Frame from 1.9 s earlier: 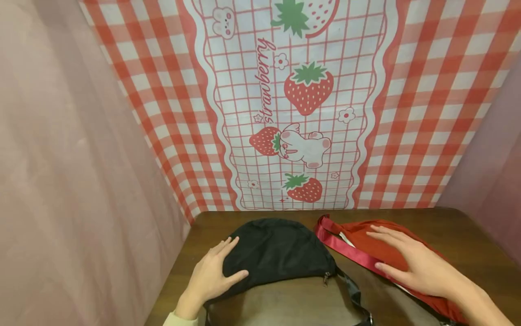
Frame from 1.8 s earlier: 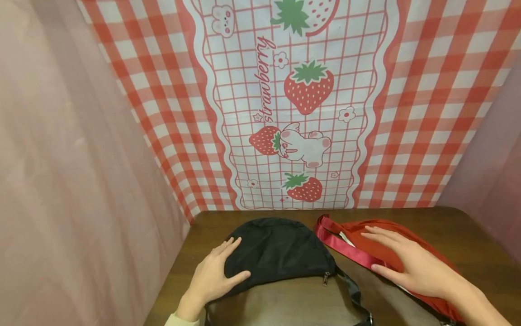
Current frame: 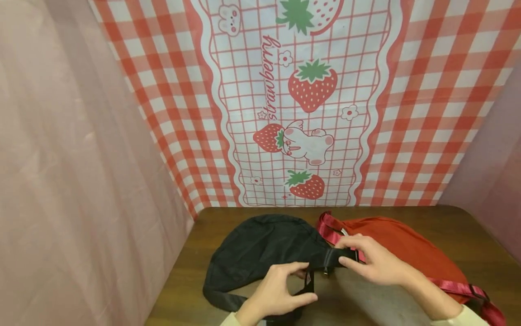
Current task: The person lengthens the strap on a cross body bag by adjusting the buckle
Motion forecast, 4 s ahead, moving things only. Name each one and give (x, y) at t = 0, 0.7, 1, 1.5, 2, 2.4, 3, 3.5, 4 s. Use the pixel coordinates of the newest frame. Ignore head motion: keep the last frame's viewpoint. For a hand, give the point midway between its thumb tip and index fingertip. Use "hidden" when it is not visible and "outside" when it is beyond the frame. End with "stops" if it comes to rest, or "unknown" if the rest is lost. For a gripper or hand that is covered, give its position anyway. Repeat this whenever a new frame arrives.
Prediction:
black crossbody bag with adjustable strap: (267, 247) (265, 250) (261, 251) (257, 251) (257, 251) (258, 250) stops
left hand: (318, 275) (330, 243) (318, 244) (313, 239) (313, 238) (316, 239) (317, 240) (323, 239) (320, 233)
right hand: (339, 259) (324, 239) (330, 243) (322, 237) (319, 237) (318, 239) (318, 239) (320, 240) (320, 232)

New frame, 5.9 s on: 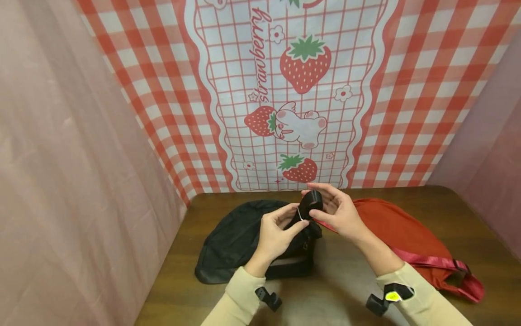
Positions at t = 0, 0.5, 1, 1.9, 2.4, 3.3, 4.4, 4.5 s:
left hand: (308, 212) (301, 210) (297, 207) (296, 206) (298, 209) (304, 211) stops
right hand: (312, 200) (306, 220) (305, 220) (302, 218) (301, 211) (306, 211) (305, 210) (307, 206)

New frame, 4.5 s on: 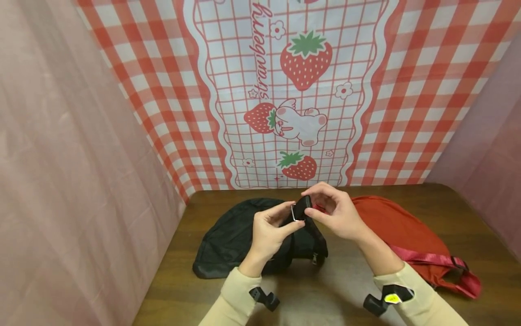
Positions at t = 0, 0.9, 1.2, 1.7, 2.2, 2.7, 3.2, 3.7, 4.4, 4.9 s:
left hand: (305, 211) (302, 209) (295, 203) (297, 204) (294, 201) (298, 202) (295, 200) (300, 211) stops
right hand: (307, 204) (307, 196) (301, 217) (303, 217) (302, 218) (302, 217) (306, 217) (300, 211) (302, 203) (303, 198)

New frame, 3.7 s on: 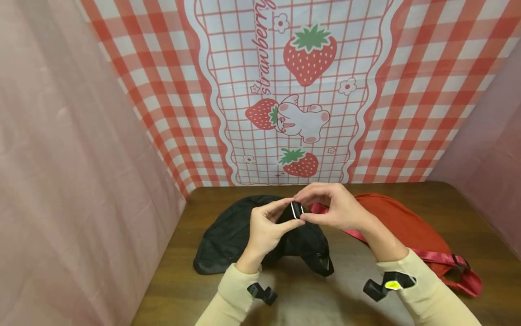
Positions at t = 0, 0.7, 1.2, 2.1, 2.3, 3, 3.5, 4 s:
black crossbody bag with adjustable strap: (246, 231) (248, 231) (250, 231) (273, 238) (275, 238) stops
left hand: (303, 209) (304, 207) (305, 206) (291, 197) (292, 198) stops
right hand: (302, 209) (305, 201) (306, 196) (295, 218) (294, 217) (296, 216) stops

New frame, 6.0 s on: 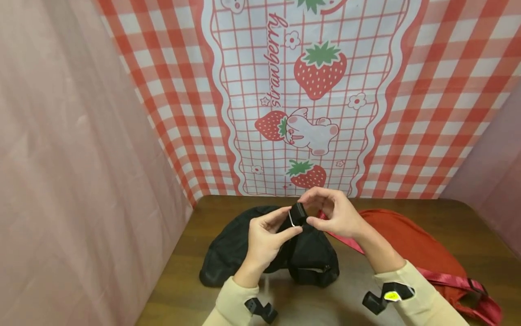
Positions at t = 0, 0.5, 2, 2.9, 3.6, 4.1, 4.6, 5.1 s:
left hand: (302, 216) (302, 217) (293, 210) (296, 208) (294, 206) (295, 209) (298, 212) (298, 219)
right hand: (306, 211) (305, 205) (301, 229) (303, 230) (303, 233) (301, 230) (300, 215) (299, 221)

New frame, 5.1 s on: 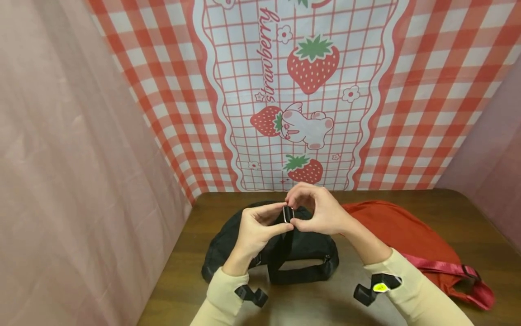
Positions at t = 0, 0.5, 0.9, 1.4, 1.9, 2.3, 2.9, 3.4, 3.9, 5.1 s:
left hand: (295, 213) (292, 209) (292, 208) (295, 208) (291, 206) (289, 202) (285, 201) (285, 202) stops
right hand: (295, 215) (290, 208) (293, 200) (296, 194) (293, 197) (291, 216) (292, 218) (290, 220) (287, 222) (295, 208)

